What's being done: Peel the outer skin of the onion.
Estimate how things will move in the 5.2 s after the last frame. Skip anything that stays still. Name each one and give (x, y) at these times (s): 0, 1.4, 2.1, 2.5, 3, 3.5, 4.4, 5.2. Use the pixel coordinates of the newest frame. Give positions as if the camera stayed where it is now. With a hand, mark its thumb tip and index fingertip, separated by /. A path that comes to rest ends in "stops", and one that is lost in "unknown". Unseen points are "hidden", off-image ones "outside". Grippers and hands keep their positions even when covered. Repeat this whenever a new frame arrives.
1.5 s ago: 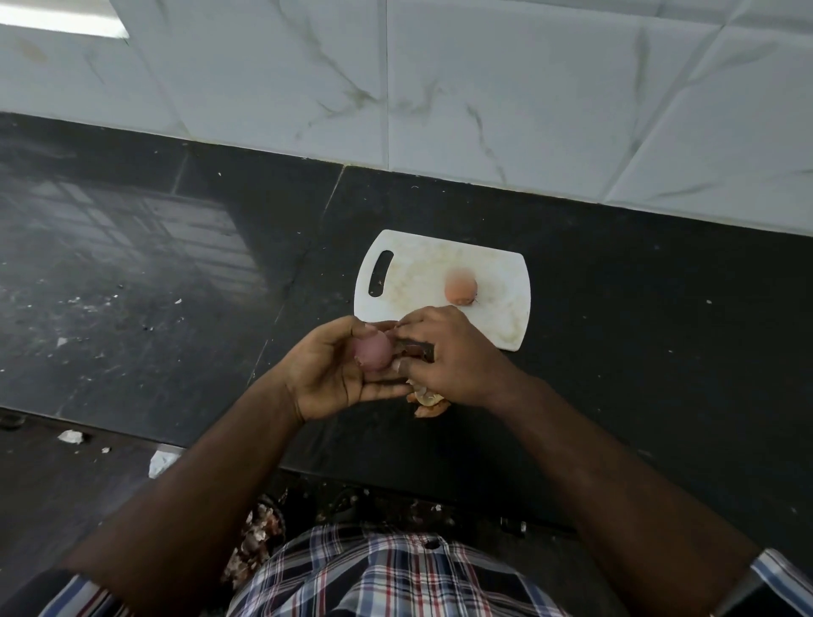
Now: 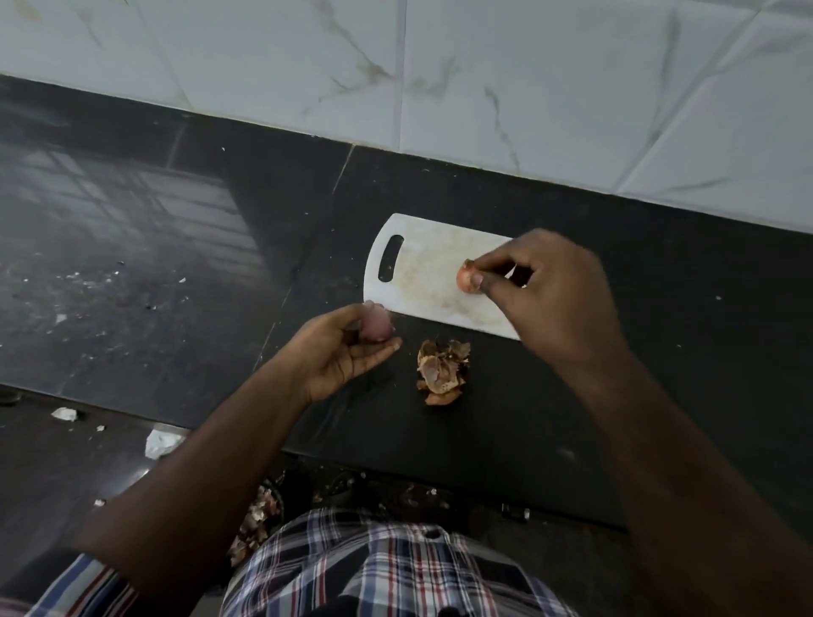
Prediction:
small red onion: (375, 323) (418, 316) (420, 314) (420, 298) (419, 302) (426, 306) (433, 331) (423, 327)
left hand: (373, 309)/(382, 318) (404, 301)/(424, 310) (418, 299)/(424, 301) (410, 281)/(424, 281) (408, 286)/(430, 286) (415, 285)/(436, 286) (432, 322)/(435, 299) (416, 315)/(431, 293)
right hand: (473, 274)/(466, 260) (441, 315)/(427, 289) (442, 310)/(424, 296) (447, 319)/(428, 307) (439, 299)/(426, 282) (458, 294)/(435, 278) (457, 304)/(433, 291) (455, 315)/(438, 300)

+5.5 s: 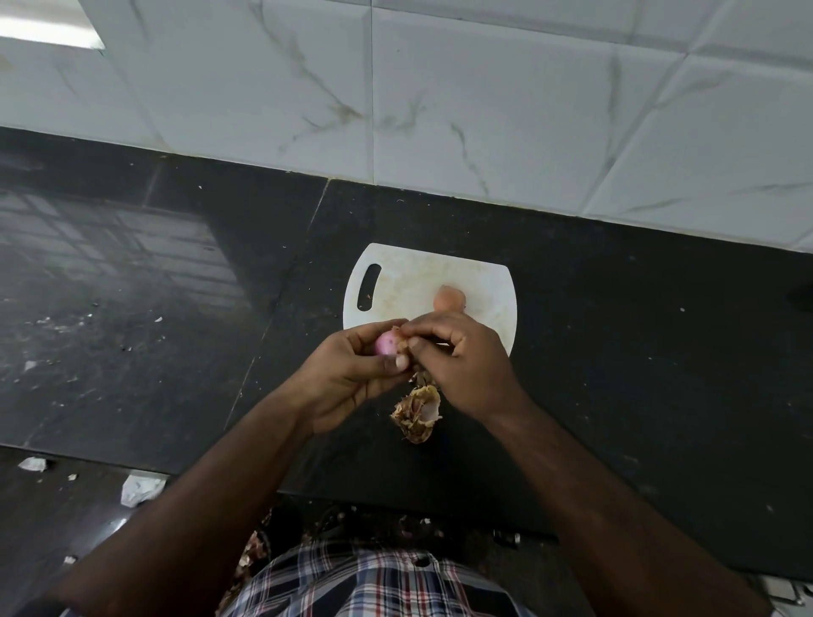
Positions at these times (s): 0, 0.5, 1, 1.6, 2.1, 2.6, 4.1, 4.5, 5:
small red onion: (391, 345) (391, 339) (384, 331) (387, 325) (396, 322) (390, 337) (380, 354) (382, 353) (387, 358)
left hand: (405, 365)/(415, 334) (401, 360)/(412, 333) (383, 329)/(401, 317) (376, 307)/(395, 306) (386, 300)/(403, 312) (389, 302)/(410, 312) (387, 327)/(403, 304) (390, 332)/(402, 299) (397, 338)/(407, 304)
right hand: (417, 337)/(402, 326) (422, 322)/(404, 304) (418, 321)/(402, 306) (418, 311)/(403, 299) (424, 309)/(413, 301) (421, 307)/(411, 297) (391, 341)/(389, 319) (423, 326)/(408, 316) (398, 331)/(393, 321)

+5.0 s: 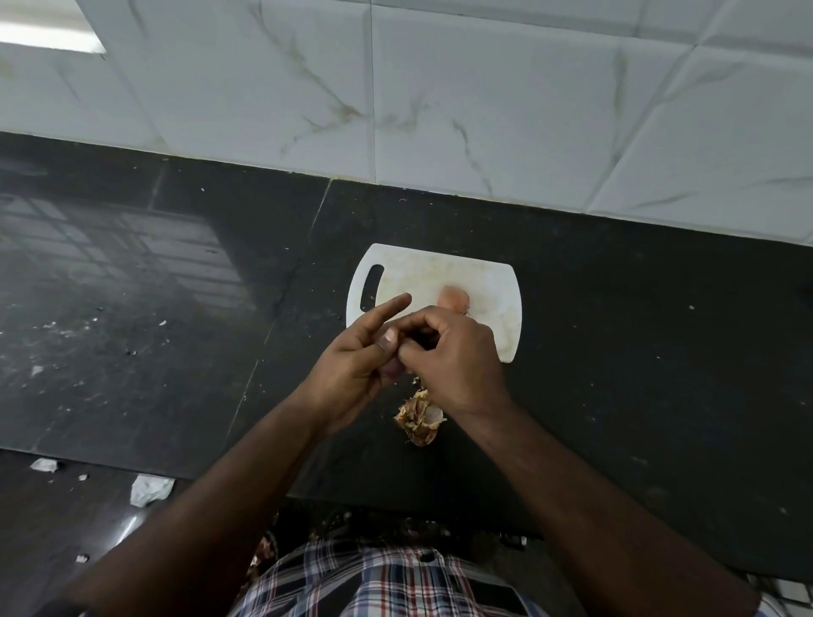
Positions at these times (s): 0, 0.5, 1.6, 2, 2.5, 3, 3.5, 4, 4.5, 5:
small red onion: (390, 361) (388, 359) (377, 360) (384, 355) (368, 363) (386, 361) (381, 352) (396, 350) (413, 348) hidden
left hand: (400, 341)/(409, 305) (391, 345)/(402, 300) (375, 337)/(395, 312) (396, 353)/(393, 311) (368, 342)/(386, 319) (390, 335)/(399, 316) (379, 308)/(392, 319) (375, 277)/(447, 299) (379, 290)/(415, 350) (370, 286)/(425, 348)
right hand: (401, 334)/(395, 324) (409, 336)/(407, 326) (400, 346)/(389, 319) (409, 348)/(408, 350) (427, 358)/(417, 353) (412, 344)/(408, 345) (396, 347)/(389, 362) (387, 255)/(393, 255) (419, 244)/(411, 266) (389, 253)/(389, 262)

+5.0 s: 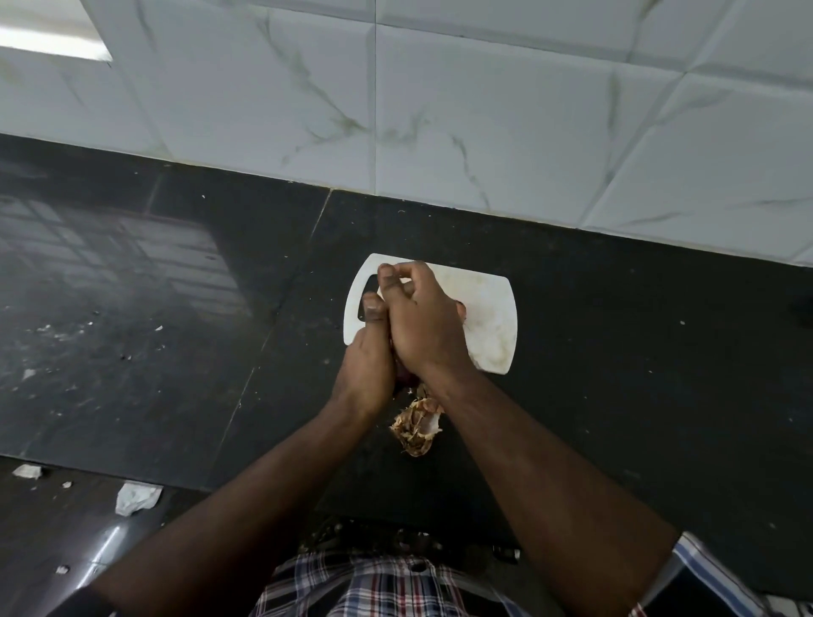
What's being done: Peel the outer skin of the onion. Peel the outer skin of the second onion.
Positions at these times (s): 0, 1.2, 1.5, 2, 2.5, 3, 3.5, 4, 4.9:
small red onion: hidden (404, 333) (413, 330) (434, 339) (431, 330) (415, 302) (423, 306) stops
small red onion: (459, 312) hidden hidden hidden hidden (452, 309) (454, 313) (412, 349) (483, 417)
left hand: (370, 297)/(422, 358) (368, 276)/(414, 337) (385, 271)/(410, 329) (406, 288)/(413, 299) (447, 334)/(430, 313) (429, 311)/(412, 284) (412, 296)/(402, 301) (412, 366)/(418, 335) (418, 383)/(425, 383)
right hand: (390, 264)/(389, 273) (426, 239)/(417, 243) (449, 242)/(421, 251) (461, 276)/(435, 288) (491, 269)/(464, 278) (446, 316)/(462, 287) (434, 326)/(453, 298) (426, 348)/(425, 333) (495, 395)/(486, 390)

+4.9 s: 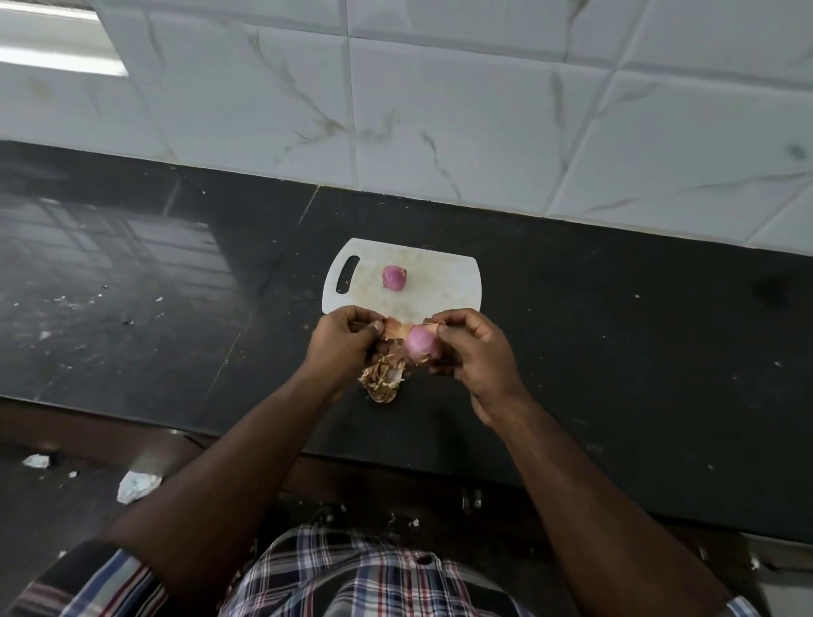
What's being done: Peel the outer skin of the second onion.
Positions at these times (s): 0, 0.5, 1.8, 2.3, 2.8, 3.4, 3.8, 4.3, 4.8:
small red onion: (422, 342) (407, 332) (358, 334) (360, 334) (362, 325) (362, 321) stops
left hand: (377, 329)/(382, 328) (376, 320)/(384, 314) (356, 349)/(368, 324) (354, 352)/(365, 324) (359, 333)/(370, 313) (355, 316)/(374, 313) (355, 299)/(373, 314) (355, 304)/(374, 299) (352, 304)/(368, 294)
right hand: (439, 332)/(430, 327) (420, 327)/(412, 313) (375, 314)/(371, 307) (371, 316)/(375, 306) (397, 334)/(389, 326) (357, 313)/(365, 300) (359, 317)/(367, 297) (376, 321)/(384, 312) (382, 335)/(382, 319)

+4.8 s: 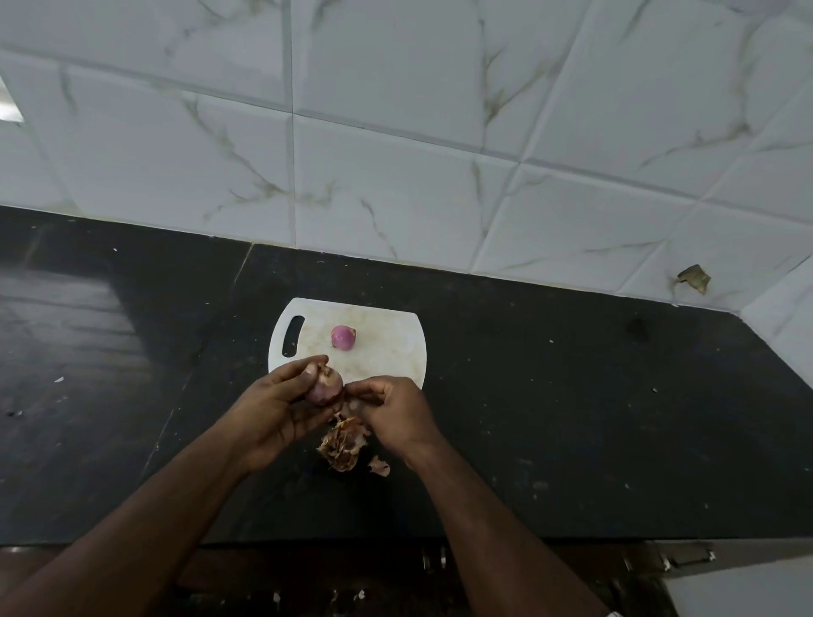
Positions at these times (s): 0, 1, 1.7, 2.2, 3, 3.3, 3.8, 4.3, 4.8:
left hand: (317, 373)/(331, 361) (316, 388)/(333, 374) (317, 405)/(325, 375) (310, 406)/(320, 373) (311, 403)/(323, 376) (319, 400)/(324, 372) (320, 400)/(326, 372) (321, 409)/(324, 367) (322, 411)/(328, 377)
right hand: (349, 402)/(346, 385) (354, 375)/(345, 375) (319, 389)/(321, 374) (330, 385)/(324, 374) (328, 388)/(327, 370) (330, 393)/(326, 373) (325, 385)/(324, 371) (329, 383)/(327, 379) (343, 387)/(338, 370)

